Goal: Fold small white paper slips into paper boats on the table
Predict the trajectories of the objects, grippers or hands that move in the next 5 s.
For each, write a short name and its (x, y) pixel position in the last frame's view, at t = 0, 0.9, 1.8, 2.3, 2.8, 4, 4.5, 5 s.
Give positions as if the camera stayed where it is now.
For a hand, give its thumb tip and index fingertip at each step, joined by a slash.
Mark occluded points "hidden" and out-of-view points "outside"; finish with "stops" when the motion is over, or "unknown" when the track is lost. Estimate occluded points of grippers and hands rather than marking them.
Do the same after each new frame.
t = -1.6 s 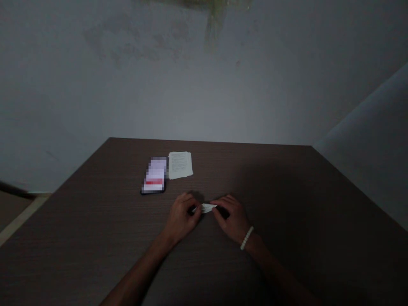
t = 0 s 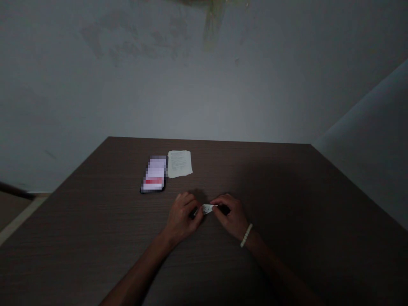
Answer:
right hand: (214, 206)/(211, 207) (214, 206)/(212, 207) (217, 204)/(215, 209) (221, 202)/(219, 208) (219, 204)/(217, 207) (217, 205)/(215, 209) stops

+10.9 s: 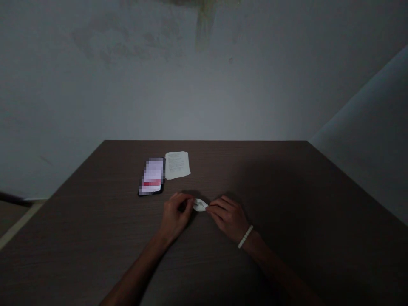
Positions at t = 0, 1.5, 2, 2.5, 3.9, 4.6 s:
small white paper boat: (200, 205) (233, 155) stops
white printed paper slip: hidden hidden hidden hidden (177, 165) (181, 150)
left hand: (193, 200)/(194, 200) (198, 209)/(205, 200) (196, 207)/(202, 200) (184, 202)/(190, 197) stops
right hand: (210, 211)/(205, 211) (241, 155)/(238, 154) (230, 154)/(227, 154) (188, 164)/(186, 159) (181, 164)/(180, 155) (188, 148)/(187, 148)

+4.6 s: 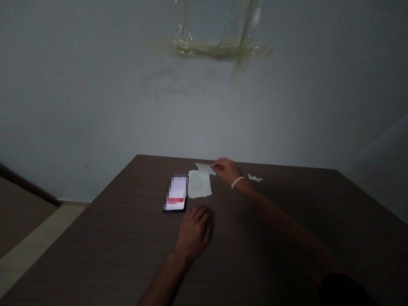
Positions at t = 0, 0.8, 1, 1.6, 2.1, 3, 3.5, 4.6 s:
white printed paper slip: (206, 169) (220, 214) (223, 219) (225, 221) stops
left hand: (207, 222)/(211, 217) (208, 219)/(212, 213) (214, 224)/(216, 217) (218, 235)/(218, 220) (219, 234)/(221, 235) (217, 231)/(218, 219) (217, 232)/(218, 219) (217, 229)/(217, 208)
right hand: (213, 168)/(211, 168) (237, 221)/(227, 220) (239, 227)/(230, 227) (238, 222)/(232, 219) (232, 225)/(226, 212) (231, 228)/(223, 202) (230, 228)/(221, 200) (230, 227)/(224, 210)

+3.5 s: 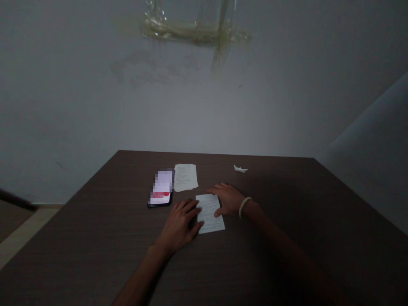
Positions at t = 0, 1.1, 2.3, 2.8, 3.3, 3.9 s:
left hand: (201, 223)/(203, 211) (201, 221)/(201, 201) (199, 220)/(199, 195) (196, 213)/(189, 191) (193, 207)/(192, 200) (205, 229)/(202, 197)
right hand: (215, 218)/(206, 192) (215, 218)/(210, 202) (216, 209)/(214, 198) (217, 205)/(218, 205) stops

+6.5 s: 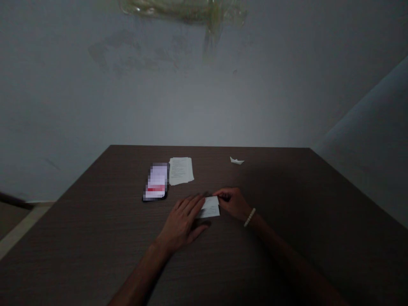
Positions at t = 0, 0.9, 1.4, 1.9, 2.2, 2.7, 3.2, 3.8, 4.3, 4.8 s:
white printed paper slip: (208, 207) (202, 201) (208, 210) (211, 216) stops
left hand: (206, 224)/(207, 201) (196, 205)/(197, 206) (206, 210)/(205, 212) (203, 209)/(201, 205) (203, 209)/(201, 206) (203, 209)/(201, 209) (203, 209)/(201, 204) (202, 208)/(200, 205) stops
right hand: (216, 199)/(212, 198) (213, 196)/(209, 195) (210, 203)/(209, 197) (210, 209)/(209, 203) (210, 209)/(210, 204) (210, 209)/(211, 205) stops

